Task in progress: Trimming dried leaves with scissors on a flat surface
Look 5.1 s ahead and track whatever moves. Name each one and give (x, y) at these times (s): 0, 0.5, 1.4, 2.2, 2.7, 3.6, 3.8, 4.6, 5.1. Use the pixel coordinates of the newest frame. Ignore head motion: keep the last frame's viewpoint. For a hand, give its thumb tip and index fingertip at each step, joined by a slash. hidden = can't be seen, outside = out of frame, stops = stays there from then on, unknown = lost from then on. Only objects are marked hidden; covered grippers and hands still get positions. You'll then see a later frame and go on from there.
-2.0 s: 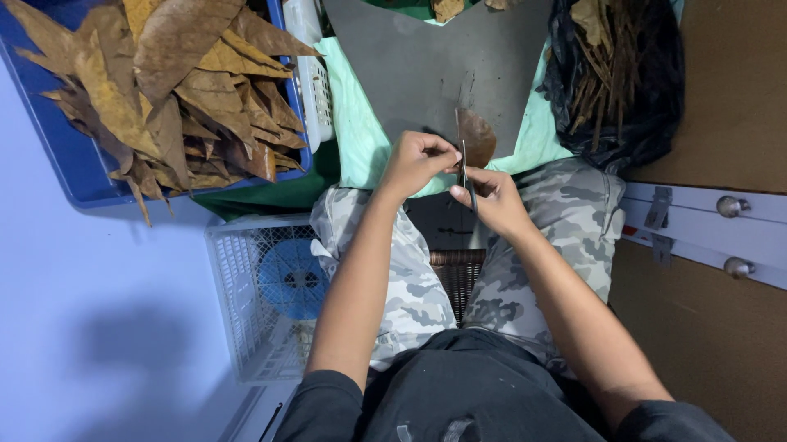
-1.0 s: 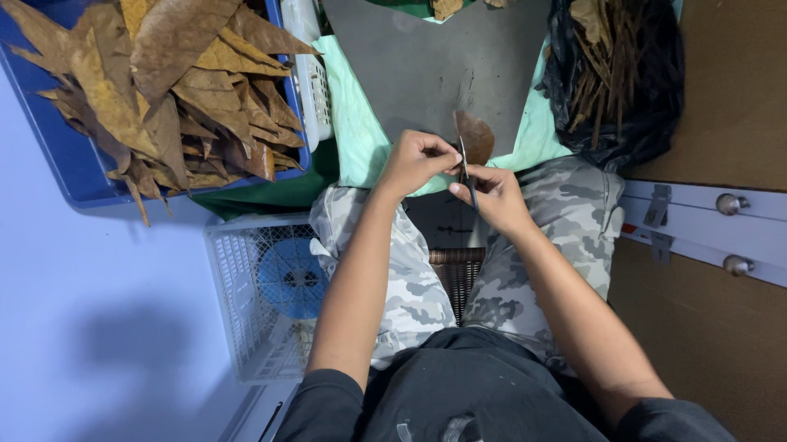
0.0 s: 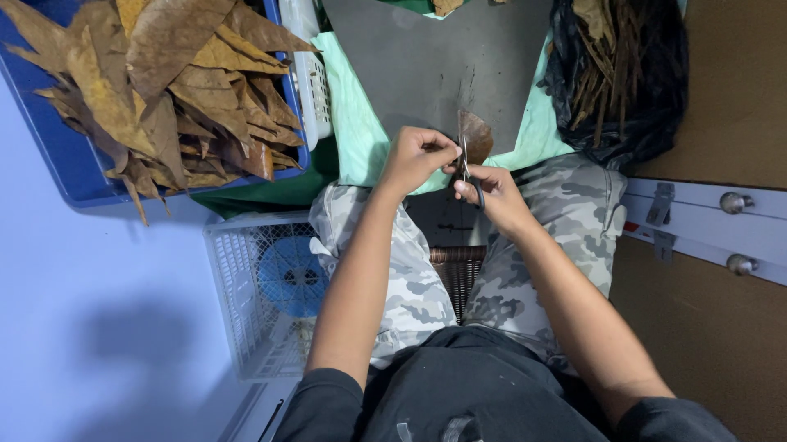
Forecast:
black-handled scissors: (466, 169) (469, 171) (469, 167) (469, 170) (471, 171) (471, 167) (470, 162) (469, 147) (469, 143)
glossy dark brown half leaf: (476, 139) (480, 142) (478, 139) (479, 142) (482, 144) (481, 141) (481, 138) (478, 126) (479, 122)
left hand: (459, 154)/(460, 153) (462, 158)/(464, 155) (465, 153)/(467, 152) (462, 150)/(463, 150) (466, 154)/(464, 153) (464, 148)/(462, 143) (462, 149)/(464, 139) (456, 128)/(458, 126) (457, 129)/(461, 130)
right hand: (452, 180)/(452, 182) (451, 184)/(453, 175) (451, 181)/(453, 164) (443, 181)/(447, 157) (448, 187)/(452, 167) (450, 179)/(453, 165) (448, 177)/(451, 164) (447, 163)/(450, 144) (447, 156)/(451, 140)

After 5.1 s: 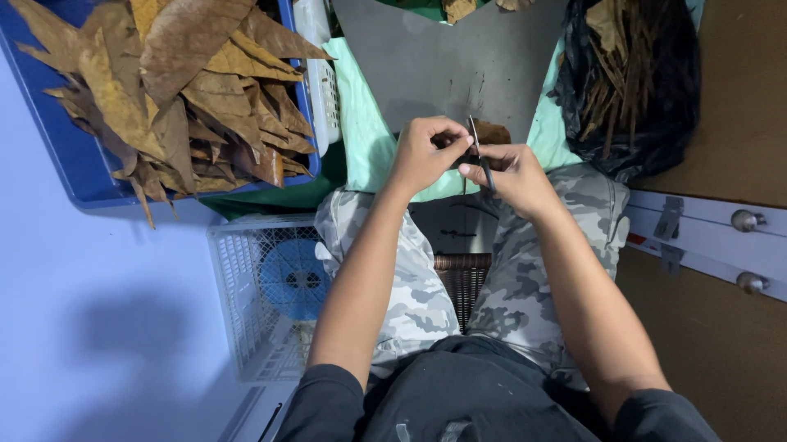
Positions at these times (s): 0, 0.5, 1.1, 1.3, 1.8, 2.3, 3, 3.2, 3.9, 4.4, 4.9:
black-handled scissors: (480, 153) (480, 155) (496, 127) (490, 90) (453, 83) (444, 82) (443, 75) stops
glossy dark brown half leaf: (492, 135) (490, 137) (478, 140) (485, 146) (482, 151) (482, 151) (482, 151) (482, 151) (478, 132) (464, 31) (305, 40)
thin leaf midrib: (465, 179) (465, 181) (458, 168) (457, 166) (458, 172) (454, 166) (553, 94) hidden hidden hidden hidden
left hand: (468, 140)/(472, 141) (464, 141)/(469, 145) (452, 129)/(456, 130) (452, 124)/(452, 129) (452, 127)/(454, 122) (449, 119)/(442, 134) (444, 115)/(444, 115) (446, 125)/(449, 122) (444, 121)/(448, 117) (451, 131)/(450, 98) (438, 124)/(432, 98)
right hand: (457, 166)/(461, 150) (461, 170)/(461, 154) (466, 147)/(482, 121) (473, 115)/(494, 72) (472, 83)/(473, 61) (454, 98)/(469, 76) (559, 93)/(553, 85) (621, 53)/(626, 49) (473, 148)/(492, 127) (465, 36)/(460, 9) outside

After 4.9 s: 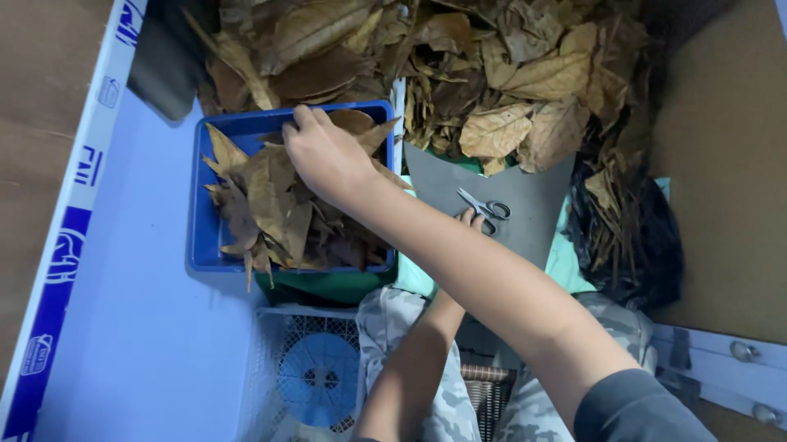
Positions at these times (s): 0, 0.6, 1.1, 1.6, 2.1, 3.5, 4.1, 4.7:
glossy dark brown half leaf: (410, 183) (289, 175) stops
tan whole dried leaf: (320, 29) (320, 29) (320, 29) (320, 29) (320, 29) (495, 189) (455, 208) (463, 217)
left hand: (477, 246)/(473, 226) (480, 257)/(473, 237) (485, 256)/(477, 235) (478, 249)/(471, 218) (477, 248)/(471, 217) (483, 257)/(473, 220) (471, 226)/(468, 235) (471, 227)/(460, 237)
right hand: (303, 143)/(301, 138) (283, 205)/(302, 156) (263, 127)/(273, 94) (345, 26)/outside (344, 23)/outside (505, 222)/(517, 183) (480, 256)/(479, 216) (495, 234)/(491, 206)

